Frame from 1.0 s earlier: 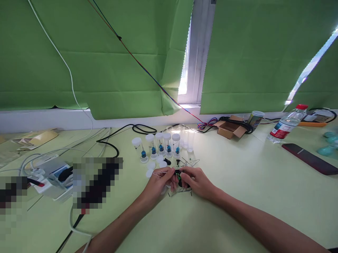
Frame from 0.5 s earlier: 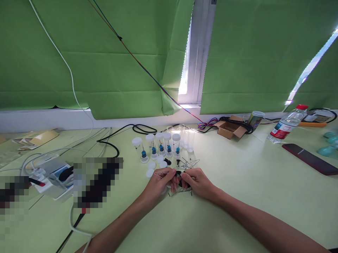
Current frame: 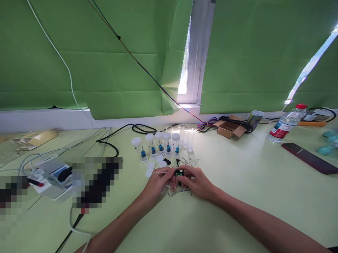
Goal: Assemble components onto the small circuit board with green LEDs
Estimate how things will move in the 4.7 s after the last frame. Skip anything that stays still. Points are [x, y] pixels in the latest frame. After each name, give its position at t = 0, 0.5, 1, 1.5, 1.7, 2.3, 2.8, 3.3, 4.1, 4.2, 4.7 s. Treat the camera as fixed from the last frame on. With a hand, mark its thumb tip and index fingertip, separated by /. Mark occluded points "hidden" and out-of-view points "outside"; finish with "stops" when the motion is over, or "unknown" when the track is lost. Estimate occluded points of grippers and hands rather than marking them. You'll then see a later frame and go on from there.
right hand: [179, 177]/[175, 174] [182, 171]/[183, 188] [179, 177]/[182, 185] [178, 178]/[175, 174] [179, 177]/[174, 174] [179, 176]/[176, 175] [179, 176]/[174, 175] [181, 174]/[178, 179] [181, 173]/[180, 184] [180, 176]/[176, 177] [180, 177]/[177, 181]

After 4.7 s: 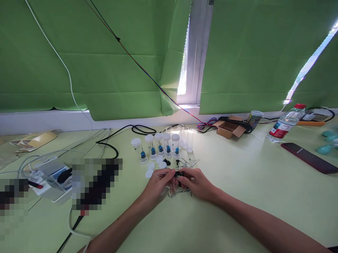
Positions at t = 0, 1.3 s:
right hand: [179, 178]/[177, 181] [179, 177]/[184, 189]

